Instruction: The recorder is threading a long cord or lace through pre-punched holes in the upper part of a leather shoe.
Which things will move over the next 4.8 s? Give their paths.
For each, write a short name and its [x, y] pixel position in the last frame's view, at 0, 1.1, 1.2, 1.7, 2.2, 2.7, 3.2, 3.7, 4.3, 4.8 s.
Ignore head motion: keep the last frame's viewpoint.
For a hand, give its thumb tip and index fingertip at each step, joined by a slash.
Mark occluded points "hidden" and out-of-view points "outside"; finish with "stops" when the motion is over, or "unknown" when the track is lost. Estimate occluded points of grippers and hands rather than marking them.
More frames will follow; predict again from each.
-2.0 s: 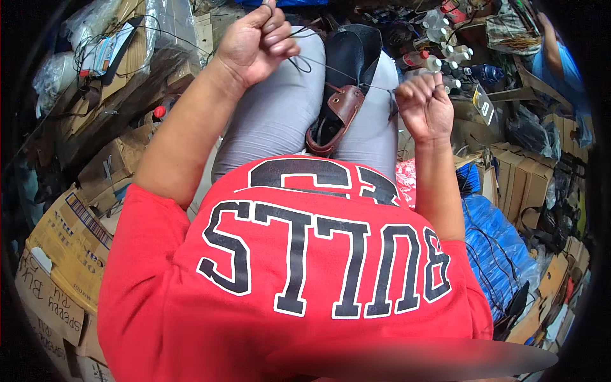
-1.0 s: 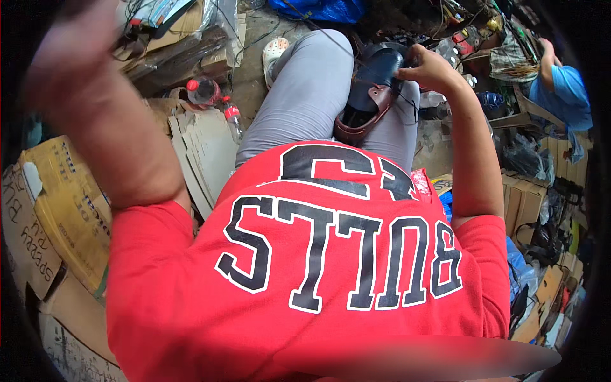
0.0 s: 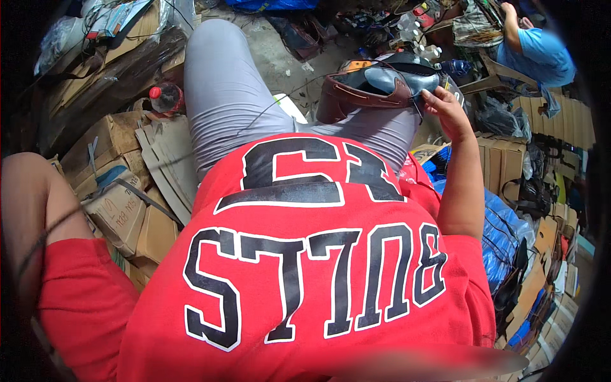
black and brown leather shoe upper: [377, 86] [303, 56] [299, 53] outside [294, 53] [300, 61] [286, 59] [279, 66] stops
long black stitching cord: [310, 82] [334, 64] [334, 64] [334, 64] [334, 64] [334, 64] [334, 64] [286, 85] [233, 116] [234, 115]
left hand: outside [299, 96]/[302, 52] [289, 94]/[292, 56] [263, 33]/[269, 3] [296, 89]/[284, 64] [301, 93]/[289, 72] [288, 40]/[283, 28] [295, 52]/[294, 36] [285, 45]/[287, 37] [284, 48]/[292, 43]
right hand: [422, 90]/[420, 92] [323, 38]/[333, 46] [312, 40]/[322, 45] outside [295, 45]/[313, 45] [298, 48]/[312, 49] [299, 40]/[308, 32] [310, 65]/[313, 63] [319, 57]/[308, 49] [315, 57]/[308, 52]

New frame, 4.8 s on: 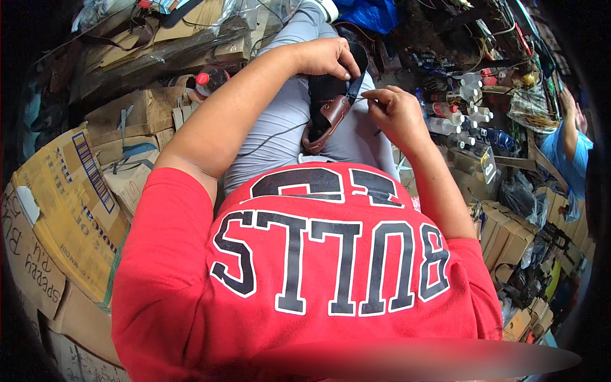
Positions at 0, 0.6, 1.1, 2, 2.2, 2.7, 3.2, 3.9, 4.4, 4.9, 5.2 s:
long black stitching cord: [277, 136] [276, 136] [277, 137] [322, 100] [297, 97] [318, 92] [324, 92] [348, 91] [350, 91] [354, 90] [357, 92]
left hand: [346, 81]/[355, 78] [348, 86]/[358, 80] [351, 86]/[359, 80] [292, 124]/[297, 110] [245, 58]/[243, 52] [131, 71]/[131, 65] [302, 95]/[307, 89] [335, 88]/[343, 87] [339, 89]/[348, 85] [343, 90]/[344, 83] [347, 86]/[347, 82]
right hand: [373, 105]/[368, 97] [372, 111]/[366, 99] [374, 103]/[364, 92] [373, 103]/[366, 92] [377, 105]/[369, 94] [372, 108]/[362, 98] [373, 108]/[362, 95] [376, 100]/[362, 92] [376, 103]/[361, 90] [363, 97]/[360, 89] [365, 96]/[368, 90]

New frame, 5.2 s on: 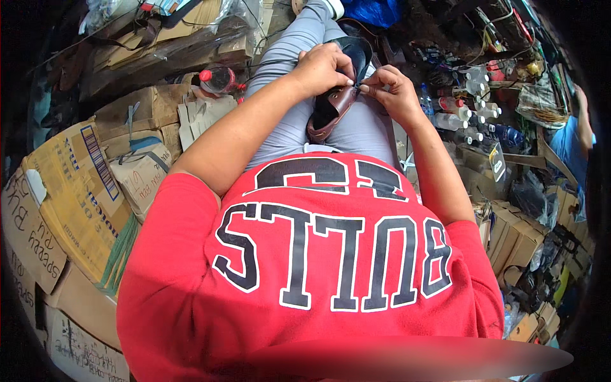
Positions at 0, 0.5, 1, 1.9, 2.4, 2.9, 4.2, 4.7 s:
long black stitching cord: [357, 84] [370, 91] [369, 82] [327, 61] [305, 67] [330, 69] [347, 73] [364, 79]
left hand: [347, 79]/[347, 74] [340, 77]/[343, 73] [341, 78]/[343, 75] outside/[268, 3] [217, 62]/[213, 56] [246, 50]/[248, 30] [326, 56]/[330, 26] [353, 79]/[352, 68]
right hand: [365, 88]/[368, 82] [386, 114]/[388, 113] [394, 76]/[395, 71] [473, 49]/[462, 44] [431, 128]/[429, 119] [436, 139]/[438, 125] [404, 88]/[401, 81] [372, 79]/[370, 75]

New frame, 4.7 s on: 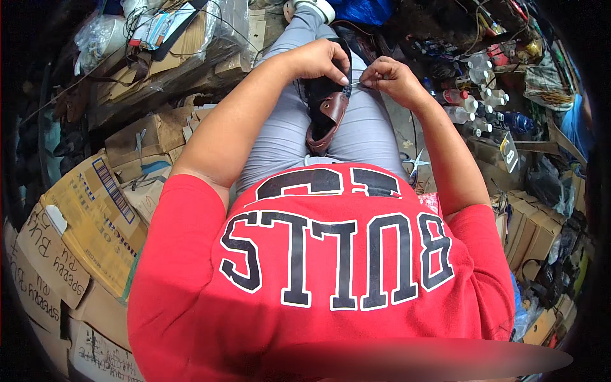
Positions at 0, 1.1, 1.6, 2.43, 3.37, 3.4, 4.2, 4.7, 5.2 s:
black and brown leather shoe upper: [328, 97] [329, 99] [330, 97] [328, 94] [328, 94] [328, 94] [342, 100] [336, 103] [329, 101]
long black stitching cord: [357, 84] [348, 81] [351, 92] [324, 88] [321, 83] [318, 84] [375, 105] stops
left hand: [345, 86]/[344, 74] [338, 86]/[352, 78] [327, 91]/[331, 80] [259, 107]/[262, 98] [191, 87]/[194, 69] [215, 85]/[218, 67] [336, 135]/[333, 102] [323, 72]/[319, 68] [322, 71]/[319, 54]
right hand: [365, 84]/[363, 79] [363, 88]/[353, 87] [368, 95]/[370, 90] [408, 68]/[407, 84] [412, 90]/[416, 67] [400, 80]/[401, 52] [370, 88]/[379, 85] [361, 83]/[371, 80] [345, 80]/[355, 58]

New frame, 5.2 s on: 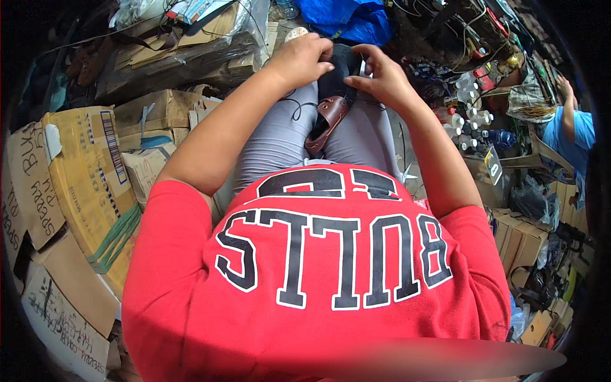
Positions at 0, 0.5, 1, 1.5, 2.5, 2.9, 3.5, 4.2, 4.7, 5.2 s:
long black stitching cord: [298, 108] [296, 112] [356, 104] [299, 108] [302, 110] [302, 111] [302, 110] [304, 107] [320, 65] [349, 95]
left hand: [330, 70]/[330, 56] [355, 90]/[351, 75] [356, 88]/[348, 76] [349, 87]/[355, 83] [348, 91]/[359, 85] [347, 91]/[358, 85] [346, 90]/[356, 82] [273, 90]/[285, 77] [226, 65]/[241, 51] [331, 90]/[339, 86]
right hand: [350, 78]/[359, 62] [364, 108]/[376, 114] [392, 114]/[403, 124] [379, 106]/[368, 95] [373, 101]/[365, 96] [370, 101]/[363, 94] [365, 98]/[360, 92] [375, 108]/[361, 97] [372, 117]/[358, 103] [379, 112]/[362, 98]

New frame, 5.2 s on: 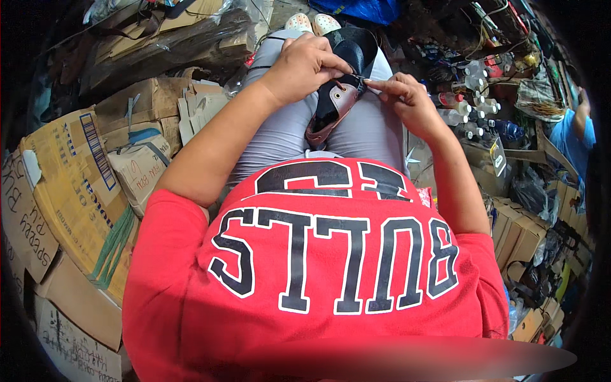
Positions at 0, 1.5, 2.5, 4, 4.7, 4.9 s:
long black stitching cord: [355, 78] [356, 78] [356, 81] [379, 88] [361, 78] [350, 75]
left hand: [336, 73]/[345, 69] [341, 73]/[346, 69] [344, 77]/[351, 71] [350, 73]/[348, 69] [321, 68]/[326, 68] [234, 60]/[238, 57]
right hand: [388, 99]/[370, 83] [386, 93]/[368, 78] [384, 92]/[368, 78] [409, 75]/[412, 77] [393, 86]/[394, 85] [444, 106]/[446, 106]

